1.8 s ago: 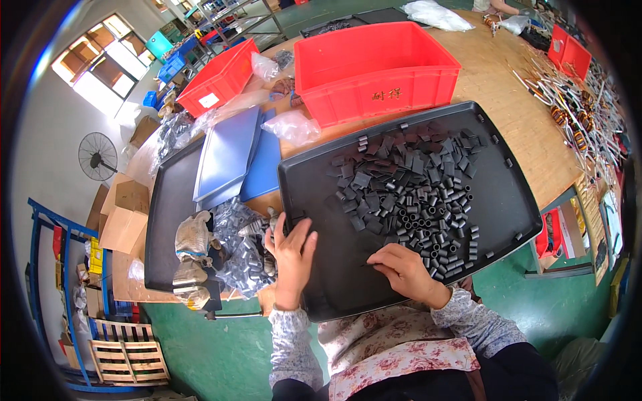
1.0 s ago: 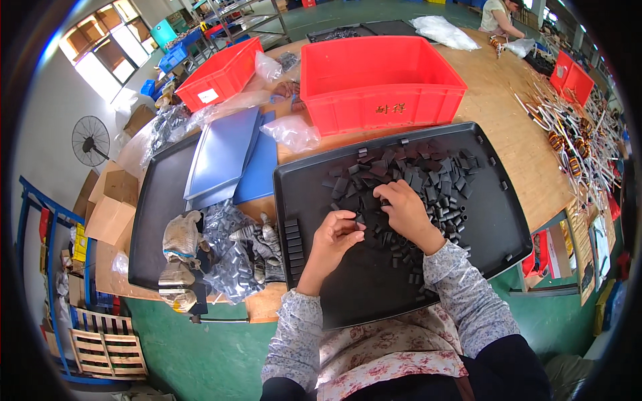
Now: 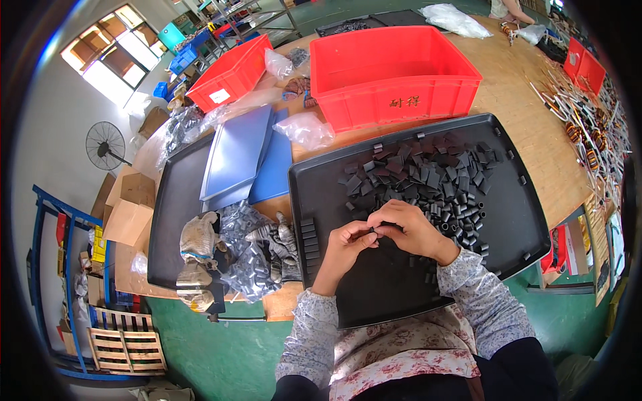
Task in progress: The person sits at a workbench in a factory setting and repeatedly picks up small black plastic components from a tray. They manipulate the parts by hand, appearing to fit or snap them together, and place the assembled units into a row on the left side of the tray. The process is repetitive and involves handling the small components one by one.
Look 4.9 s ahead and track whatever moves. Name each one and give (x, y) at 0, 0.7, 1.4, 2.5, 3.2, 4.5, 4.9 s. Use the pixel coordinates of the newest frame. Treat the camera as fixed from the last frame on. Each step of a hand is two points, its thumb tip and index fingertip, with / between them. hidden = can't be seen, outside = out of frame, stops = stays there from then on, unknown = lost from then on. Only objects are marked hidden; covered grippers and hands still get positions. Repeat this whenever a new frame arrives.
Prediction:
flat black plastic sleeve: (372, 232) hidden hidden (307, 215) stops
flat black plastic sleeve: hidden hidden (331, 222) hidden hidden (303, 217) (306, 211)
left hand: (373, 234)/(376, 225) (323, 215)/(318, 206) (336, 225)/(329, 227) (365, 235)/(364, 227) (314, 210)/(314, 197) (311, 209)/(311, 202) (312, 210)/(309, 205)
right hand: (380, 230)/(372, 221) (375, 221)/(368, 212) (361, 231)/(352, 221) (367, 233)/(350, 226) (360, 244)/(349, 225) (366, 242)/(354, 236) (366, 242)/(355, 235)

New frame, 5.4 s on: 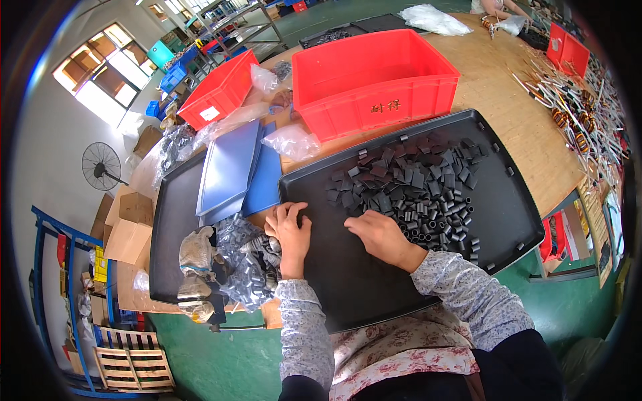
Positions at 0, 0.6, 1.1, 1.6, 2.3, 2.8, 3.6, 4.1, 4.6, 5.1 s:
flat black plastic sleeve: hidden (350, 228) (357, 235) (353, 226) (318, 218) (296, 212) stops
small black tube: hidden (371, 219) (359, 228) hidden hidden hidden hidden hidden hidden hidden
flat black plastic sleeve: hidden hidden hidden hidden hidden (351, 228) (356, 233) (358, 238) (348, 226) (298, 209)
left hand: (307, 215)/(307, 207) (358, 230)/(352, 228) (365, 239)/(363, 234) (354, 230)/(356, 221) (327, 220)/(324, 209) (356, 234)/(351, 225) (356, 238)/(353, 230) (357, 244)/(357, 232) (342, 231)/(343, 217) (291, 212)/(299, 203)
right hand: (358, 233)/(350, 225) (379, 214)/(375, 213) (364, 225)/(358, 218) (362, 228)/(354, 213) (366, 238)/(360, 229) (376, 236)/(369, 229) (362, 220)/(365, 216) (360, 224)/(361, 224) (360, 231)/(357, 218) (365, 233)/(359, 227)

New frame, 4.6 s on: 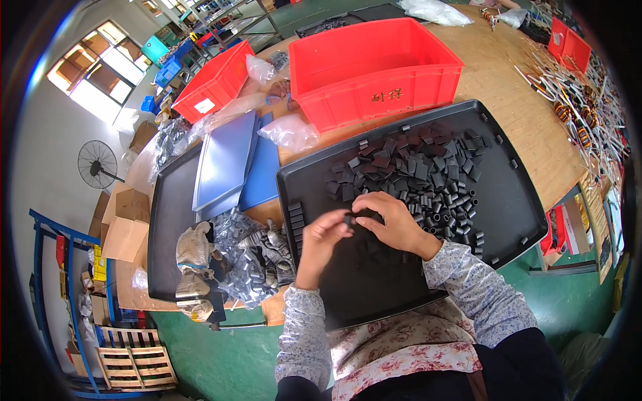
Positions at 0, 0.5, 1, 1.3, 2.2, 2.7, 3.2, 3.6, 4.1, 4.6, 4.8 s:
flat black plastic sleeve: (348, 220) (297, 202) stops
flat black plastic sleeve: hidden hidden (359, 209) (365, 223) (364, 225) (363, 227) (325, 194) (295, 197) stops
left hand: (342, 225)/(343, 210) (289, 205)/(297, 196) (362, 219)/(355, 218) (367, 227)/(360, 224) (368, 235)/(362, 224) (368, 233)/(363, 226) (324, 203)/(326, 189) (301, 194)/(299, 188) (349, 217)/(342, 204) (362, 233)/(357, 222) (357, 235)/(351, 229)
right hand: (361, 224)/(357, 211) (366, 227)/(360, 220) (370, 215)/(366, 196) (377, 220)/(373, 210) (385, 221)/(375, 214) (367, 220)/(366, 214) (371, 215)/(367, 201) (377, 224)/(368, 213) (373, 214)/(371, 211) (371, 217)/(360, 202) (372, 217)/(364, 206)

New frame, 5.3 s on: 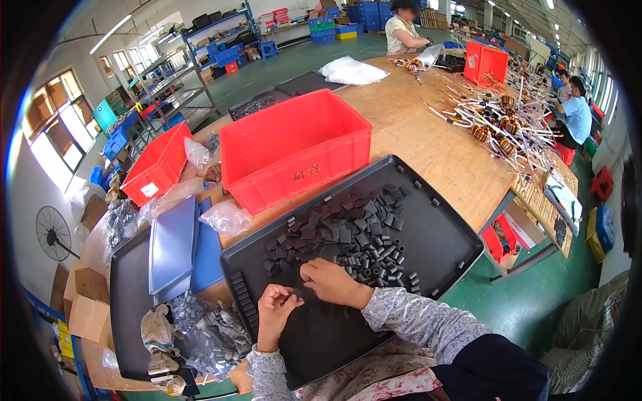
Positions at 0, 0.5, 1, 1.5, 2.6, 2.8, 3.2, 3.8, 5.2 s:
flat black plastic sleeve: (297, 294) (294, 291) (301, 297) (299, 297) hidden hidden (235, 271) stops
left hand: (295, 295)/(289, 287) (296, 295)/(290, 293) (304, 301)/(304, 296) (301, 300)/(301, 293) (237, 269)/(240, 258) (240, 271)/(241, 260) (301, 296)/(296, 288) (311, 302)/(302, 302) (300, 299)/(303, 294)
right hand: (309, 286)/(309, 279) (303, 284)/(305, 278) (300, 288)/(300, 282) (301, 293)/(297, 288) (324, 323)/(311, 316) (323, 323)/(313, 317) (310, 299)/(309, 295) (321, 281)/(316, 274) (306, 297)/(294, 293)

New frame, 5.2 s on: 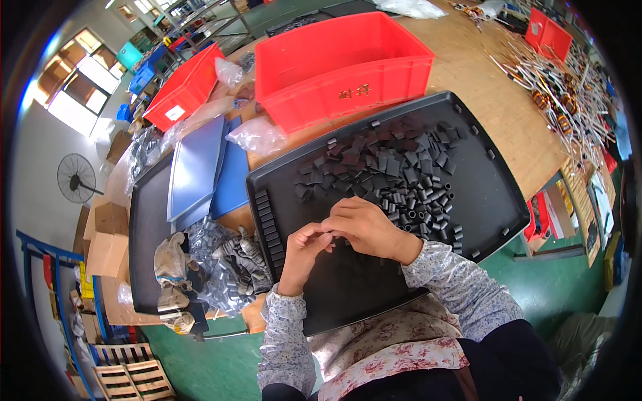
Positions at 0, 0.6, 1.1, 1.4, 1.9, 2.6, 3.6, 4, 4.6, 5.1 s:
flat black plastic sleeve: (330, 234) (255, 186) (258, 188) stops
flat black plastic sleeve: hidden hidden hidden hidden hidden (329, 236) (326, 246) (320, 238) (263, 175) (259, 183)
left hand: (330, 234)/(334, 228) (257, 189)/(263, 175) (289, 209)/(293, 198) (347, 257)/(347, 244) (348, 254)/(357, 244) (348, 242)/(338, 225) (332, 250)/(332, 241) (322, 243)/(323, 228) (263, 185)/(268, 174) (304, 215)/(302, 202)
right hand: (339, 233)/(326, 227) (337, 265)/(337, 253) (340, 265)/(345, 254) (336, 250)/(356, 247) (368, 212)/(365, 195) (354, 225)/(349, 221) (331, 235)/(332, 230) (331, 245)/(330, 233) (344, 271)/(338, 264) (336, 226)/(335, 216)

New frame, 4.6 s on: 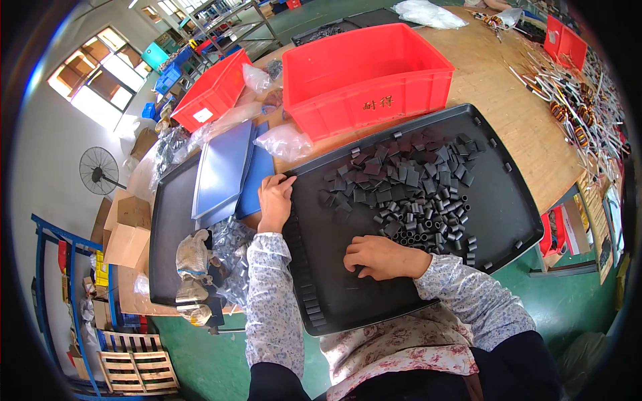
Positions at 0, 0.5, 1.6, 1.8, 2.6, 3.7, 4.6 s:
flat black plastic sleeve: hidden (352, 229) (348, 244) (345, 244) (354, 248) (348, 245) hidden
left hand: (287, 190)/(293, 179) (326, 220)/(325, 208) (355, 252)/(355, 246) (351, 251)/(351, 246) (353, 251)/(356, 247) (348, 247)/(351, 245) (348, 321)/(344, 314)
right hand: (362, 276)/(355, 269) (356, 232)/(356, 222) (354, 240)/(354, 232) (353, 242)/(353, 233) (356, 243)/(358, 238) (355, 246)/(350, 237) (365, 288)/(353, 279)

